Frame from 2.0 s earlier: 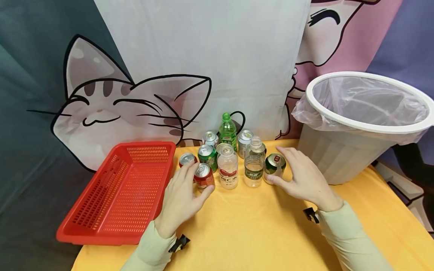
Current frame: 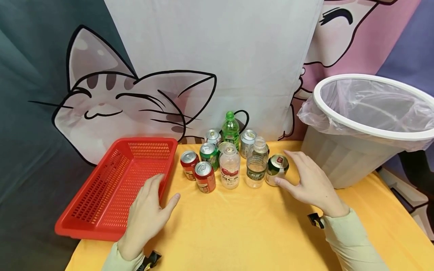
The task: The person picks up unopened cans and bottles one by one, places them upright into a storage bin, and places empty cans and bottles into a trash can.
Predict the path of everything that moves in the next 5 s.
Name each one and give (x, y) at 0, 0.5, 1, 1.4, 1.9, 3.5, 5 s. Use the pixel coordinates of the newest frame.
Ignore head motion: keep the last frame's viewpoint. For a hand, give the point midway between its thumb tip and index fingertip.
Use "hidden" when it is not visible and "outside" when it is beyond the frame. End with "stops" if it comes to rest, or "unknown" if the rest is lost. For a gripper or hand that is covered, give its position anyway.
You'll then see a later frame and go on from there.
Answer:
clear plastic bottle with green label: (256, 164) (256, 164) (256, 164) (256, 164) (256, 163) (285, 138) hidden
left hand: (170, 184) (161, 187) (159, 187) (161, 184) stops
right hand: (280, 166) (272, 162) (260, 155) (257, 155) (253, 156) (290, 129) unknown

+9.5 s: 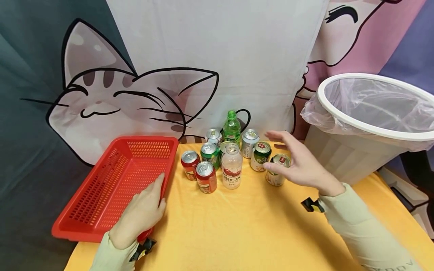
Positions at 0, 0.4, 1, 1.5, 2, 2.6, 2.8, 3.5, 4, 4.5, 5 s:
clear plastic bottle with red cherry label: (232, 167) (232, 167) (231, 167) (231, 165) (231, 165) (236, 159) (242, 152) (283, 106) (341, 72) (390, 52) (406, 68)
right hand: (266, 150) (244, 160) (230, 164) (229, 168) (228, 170) (234, 163) (239, 157) (276, 111) (326, 81) (370, 68) (395, 73)

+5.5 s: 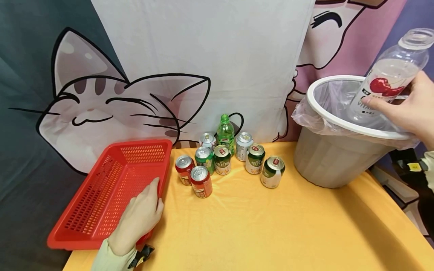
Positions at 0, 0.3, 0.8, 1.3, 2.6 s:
right hand: (379, 83) (378, 84) (376, 86) (375, 88) (366, 94)

